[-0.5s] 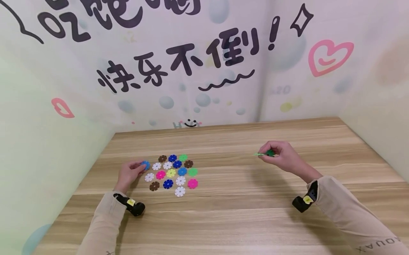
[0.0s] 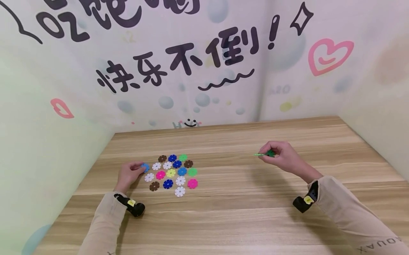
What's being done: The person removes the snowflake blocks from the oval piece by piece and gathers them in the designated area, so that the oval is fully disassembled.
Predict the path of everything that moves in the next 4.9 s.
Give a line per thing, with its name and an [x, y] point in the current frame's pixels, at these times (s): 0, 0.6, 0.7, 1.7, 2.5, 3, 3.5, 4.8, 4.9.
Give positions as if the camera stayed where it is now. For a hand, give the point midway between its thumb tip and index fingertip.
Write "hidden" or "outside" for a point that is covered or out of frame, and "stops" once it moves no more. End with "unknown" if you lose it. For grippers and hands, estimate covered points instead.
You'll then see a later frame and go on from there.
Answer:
light green snowflake block: [260, 154] [259, 155] [257, 156] [231, 154] [222, 156] [222, 160] [181, 150] [165, 194] [165, 193]
teal green snowflake block: [271, 154] [269, 153] [267, 154] [241, 153] [231, 155] [231, 160] [252, 163] [248, 165] [248, 165]
left hand: [144, 165] [146, 159] [148, 156] [216, 154] [221, 156] [223, 160] [185, 151] [163, 191] [163, 191]
right hand: [260, 157] [258, 158] [257, 158] [232, 157] [228, 155] [229, 157] [249, 159] [247, 162] [247, 162]

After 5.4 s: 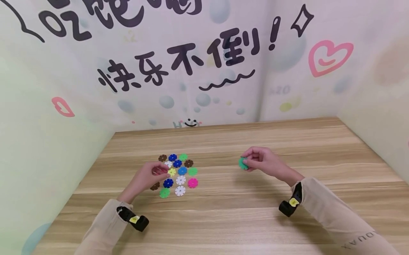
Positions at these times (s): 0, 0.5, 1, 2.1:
teal green snowflake block: [244, 164] [228, 165] [220, 164] [201, 179]
left hand: [169, 173] [194, 169] [215, 166] [200, 175]
right hand: [242, 161] [226, 161] [220, 162] [223, 161]

